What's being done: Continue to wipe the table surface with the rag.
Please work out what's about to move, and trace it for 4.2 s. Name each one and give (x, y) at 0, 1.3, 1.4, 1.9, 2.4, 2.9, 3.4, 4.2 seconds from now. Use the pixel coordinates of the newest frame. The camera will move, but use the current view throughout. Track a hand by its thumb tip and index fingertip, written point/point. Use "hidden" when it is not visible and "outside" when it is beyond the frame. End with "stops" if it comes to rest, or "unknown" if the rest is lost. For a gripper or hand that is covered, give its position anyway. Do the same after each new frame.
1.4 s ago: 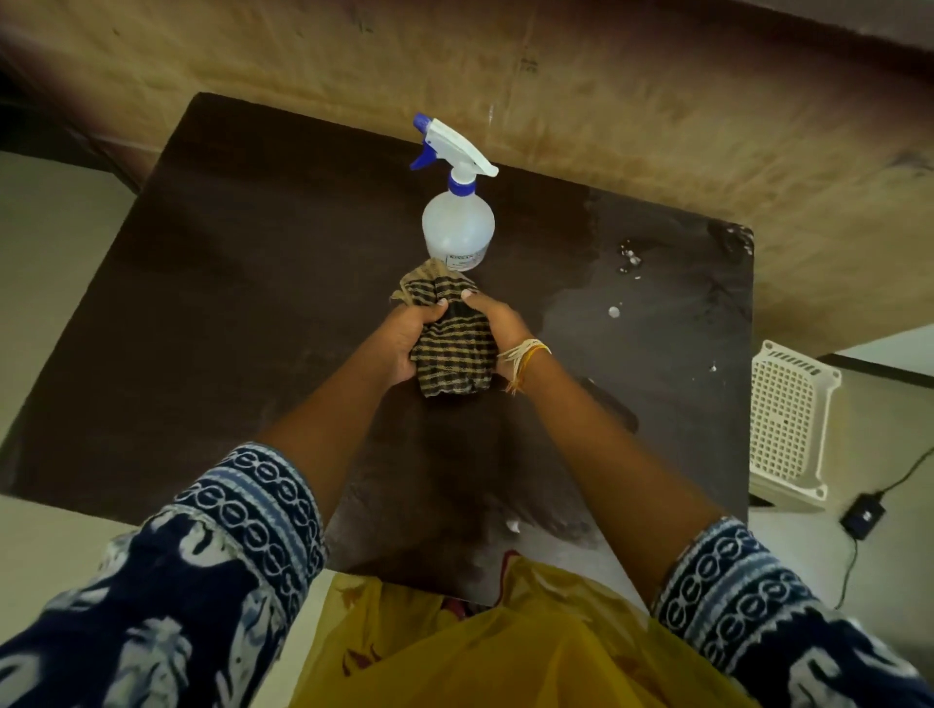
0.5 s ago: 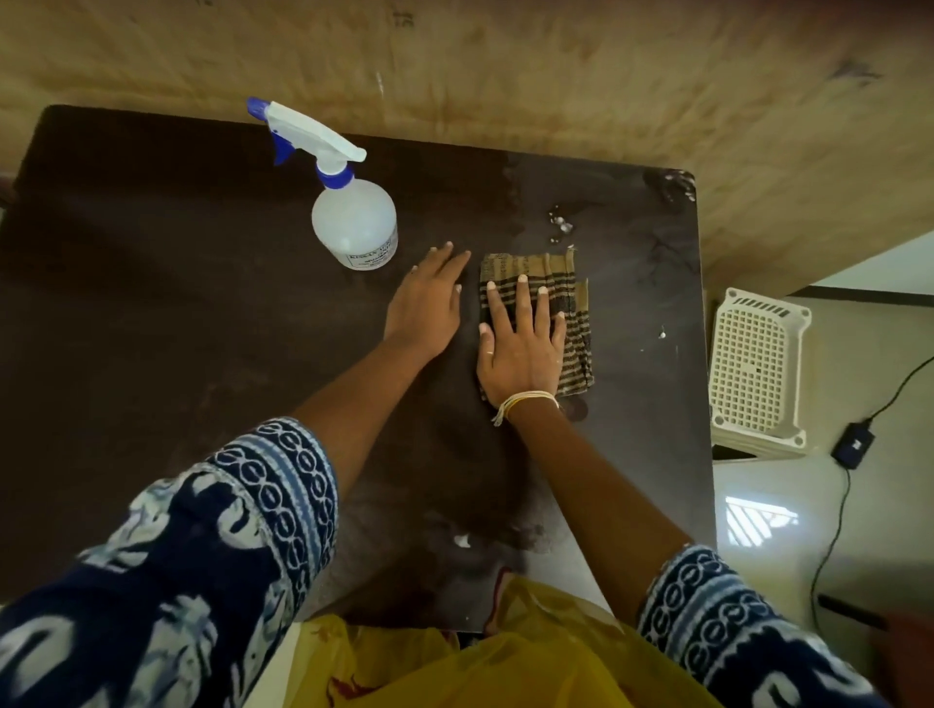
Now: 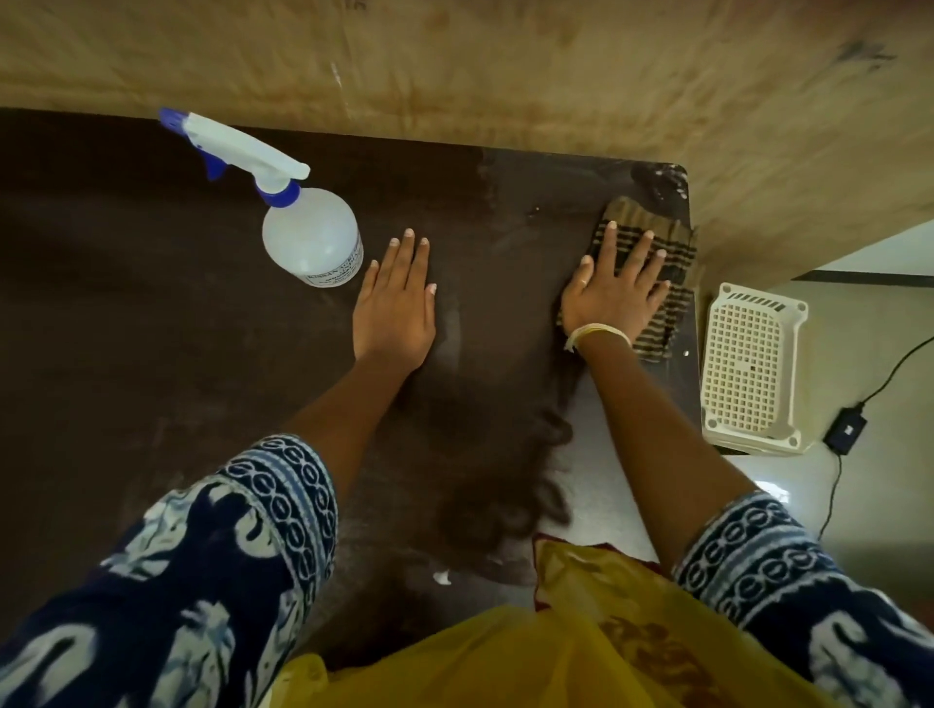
brown and black checked rag: (633, 279) (648, 218) (659, 222) (528, 297) (515, 347) (639, 382) (468, 429) (560, 376)
left hand: (426, 284)/(415, 243) (420, 285)/(413, 244) (418, 284)/(413, 243) (387, 348)/(386, 311) (348, 437)/(331, 391) (346, 435)/(331, 390) (346, 436)/(334, 390) (348, 439)/(340, 390)
right hand: (580, 264)/(608, 231) (602, 195)/(623, 158) (616, 199)/(640, 164) (480, 315)/(480, 268) (444, 359)/(464, 310) (588, 379)/(613, 336) (438, 461)/(434, 407) (528, 392)/(527, 341)

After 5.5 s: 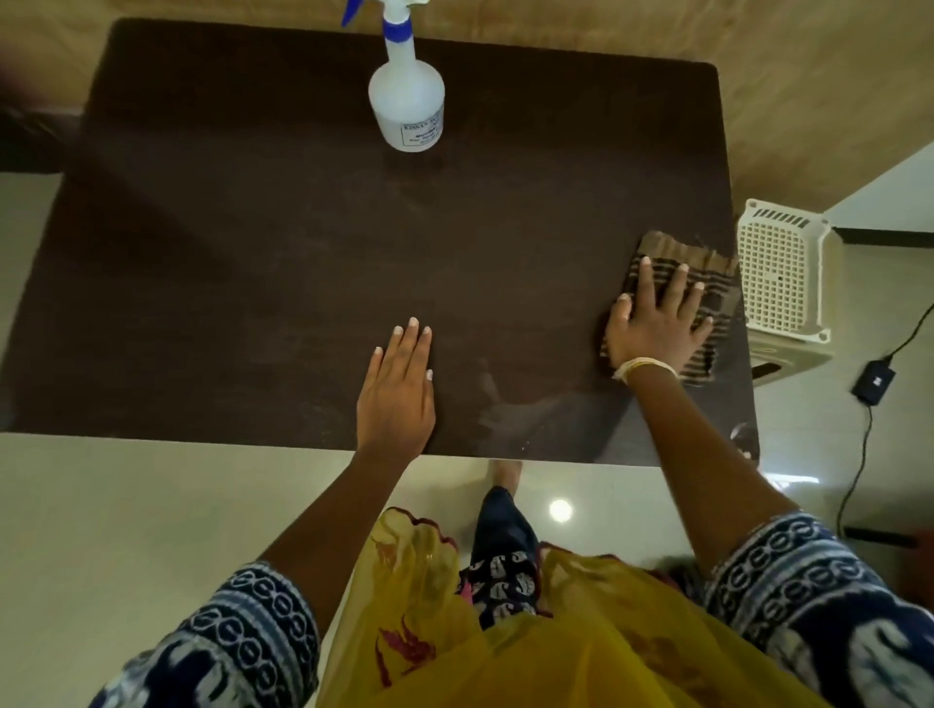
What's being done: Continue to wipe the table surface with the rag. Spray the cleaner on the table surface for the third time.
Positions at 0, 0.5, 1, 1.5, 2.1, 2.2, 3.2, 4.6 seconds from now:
brown and black checked rag: (673, 308) (570, 367) (561, 404) (721, 340) (705, 352) (714, 314) (619, 425) (340, 186)
left hand: (426, 370)/(417, 331) (415, 389)/(410, 348) (426, 397)/(424, 345) (597, 391)/(590, 343) (594, 393)/(587, 346) (595, 394)/(587, 347) (549, 396)/(566, 374) (313, 156)/(345, 171)
right hand: (623, 302)/(647, 268) (545, 381)/(549, 335) (515, 421)/(521, 374) (691, 339)/(702, 300) (665, 351)/(676, 309) (673, 314)/(686, 274) (584, 436)/(580, 395) (394, 81)/(421, 54)

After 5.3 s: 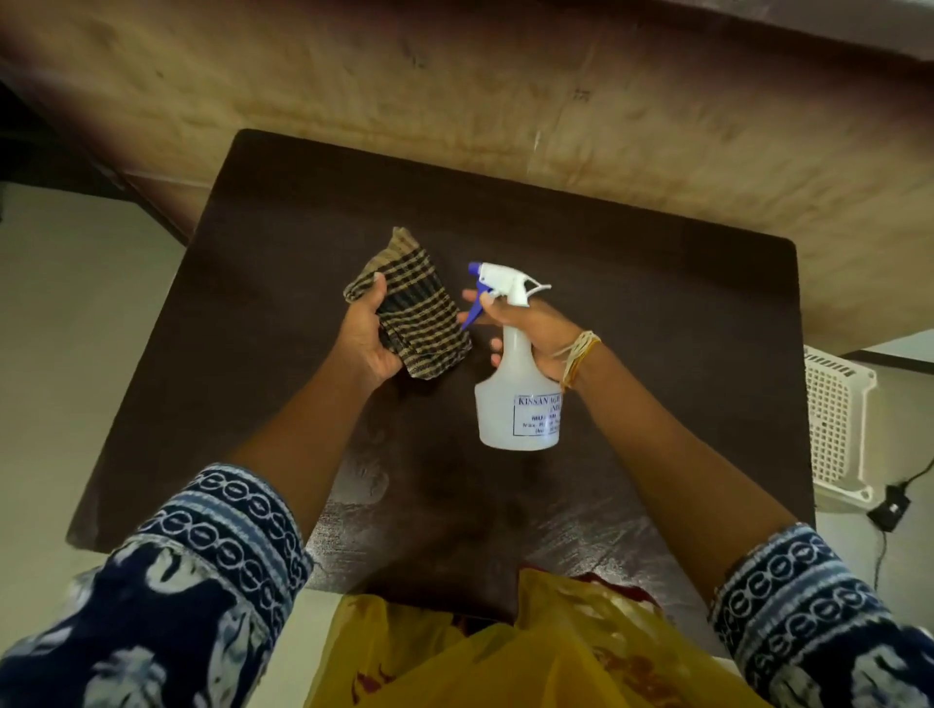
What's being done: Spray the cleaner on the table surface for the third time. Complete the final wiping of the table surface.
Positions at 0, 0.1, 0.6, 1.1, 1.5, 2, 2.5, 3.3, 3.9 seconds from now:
brown and black checked rag: (414, 307) (409, 290) (404, 282) (405, 283) (409, 288) (433, 298) (445, 366) (549, 447) (417, 425)
white spray bottle with blue trigger: (518, 380) (516, 385) (512, 389) (522, 374) (539, 353) (536, 270) (544, 272) stops
left hand: (389, 274)/(425, 287) (388, 259)/(425, 273) (392, 249)/(421, 265) (391, 251)/(416, 265) (391, 256)/(416, 270) (426, 279)/(438, 286) (448, 350)/(452, 343) (312, 474)/(319, 457) (306, 526)/(266, 469)
right hand: (478, 301)/(463, 302) (470, 307)/(459, 310) (450, 316)/(450, 318) (459, 303)/(462, 302) (481, 286)/(479, 267) (515, 243)/(532, 212) (458, 335)/(464, 344) (501, 448)/(528, 411) (385, 455)/(386, 405)

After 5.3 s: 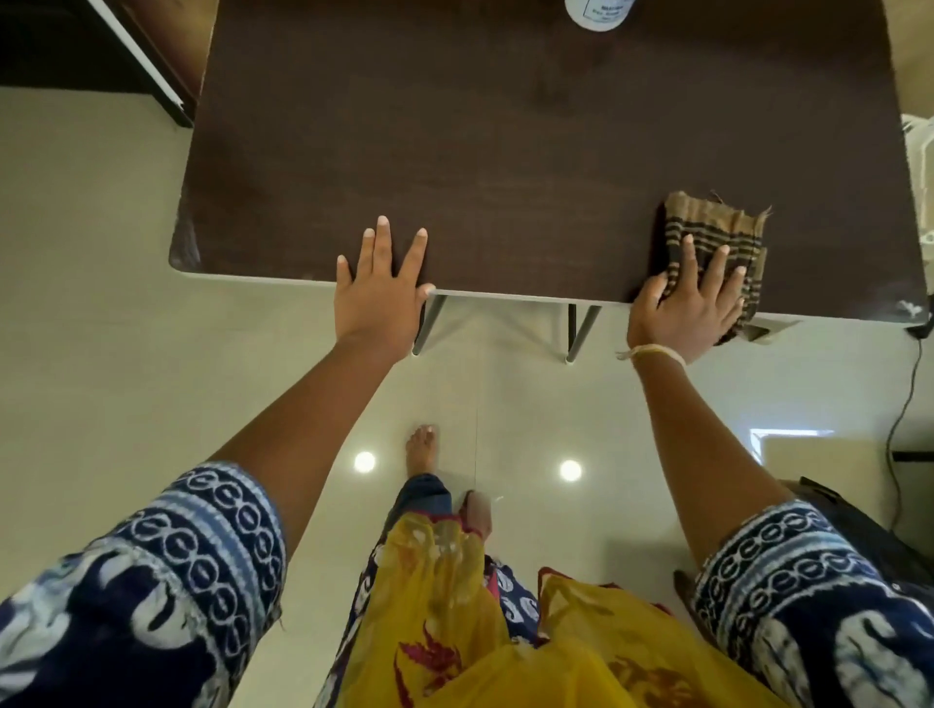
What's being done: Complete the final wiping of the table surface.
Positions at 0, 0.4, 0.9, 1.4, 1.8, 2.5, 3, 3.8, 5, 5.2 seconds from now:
brown and black checked rag: (712, 266) (595, 264) (572, 269) (494, 264) (499, 262) (397, 261) (222, 235) (196, 250) (377, 251) (436, 258)
left hand: (423, 278)/(413, 226) (421, 279)/(412, 228) (401, 284)/(410, 240) (385, 289)/(406, 241) (371, 305)/(396, 251) (191, 277)/(206, 247) (123, 241)/(199, 243) (135, 259)/(204, 255) (296, 256)/(299, 216) (353, 240)/(354, 207)
right hand: (661, 278)/(686, 244) (537, 267)/(565, 243) (554, 287)/(567, 255) (439, 288)/(460, 247) (472, 264)/(486, 226) (371, 258)/(385, 229) (166, 246)/(170, 200) (176, 282)/(172, 265) (334, 245)/(344, 204) (399, 259)/(397, 215)

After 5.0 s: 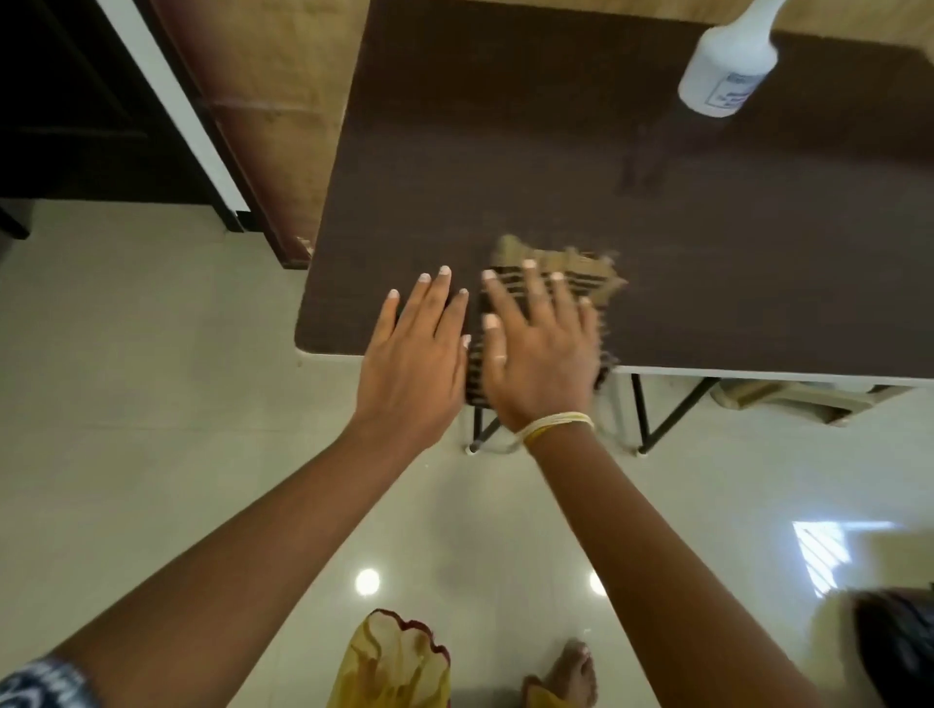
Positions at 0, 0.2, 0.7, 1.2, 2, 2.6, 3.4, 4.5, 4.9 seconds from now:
brown and black checked rag: (543, 324) (612, 329) (852, 340) outside outside outside outside outside outside
left hand: (457, 330)/(450, 287) (526, 310)/(514, 276) (796, 262)/(790, 239) outside/(913, 250) outside outside outside outside outside
right hand: (497, 317)/(499, 273) (570, 332)/(560, 284) (811, 343)/(803, 301) outside outside outside outside outside outside

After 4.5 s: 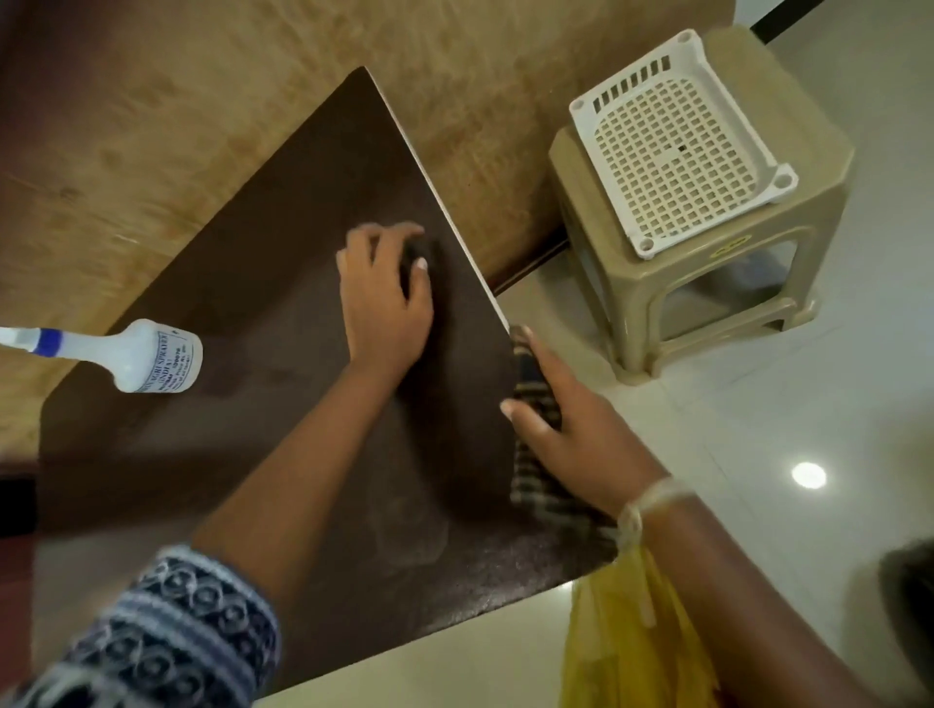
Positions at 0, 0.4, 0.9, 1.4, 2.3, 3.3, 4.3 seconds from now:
brown and black checked rag: (544, 435) (484, 342) (395, 180) (423, 207) (388, 141) (391, 164) (397, 229)
left hand: (416, 259)/(411, 230) (366, 219)/(357, 195) (377, 221)/(367, 198) (377, 201)/(363, 189) (379, 216)/(363, 191) (377, 219)/(374, 202) (320, 405)/(330, 377)
right hand: (503, 403)/(520, 322) (450, 281)/(469, 229) (371, 130)/(398, 107) (397, 203)/(389, 151) (364, 116)/(361, 80) (385, 186)/(356, 186) (389, 254)/(350, 222)

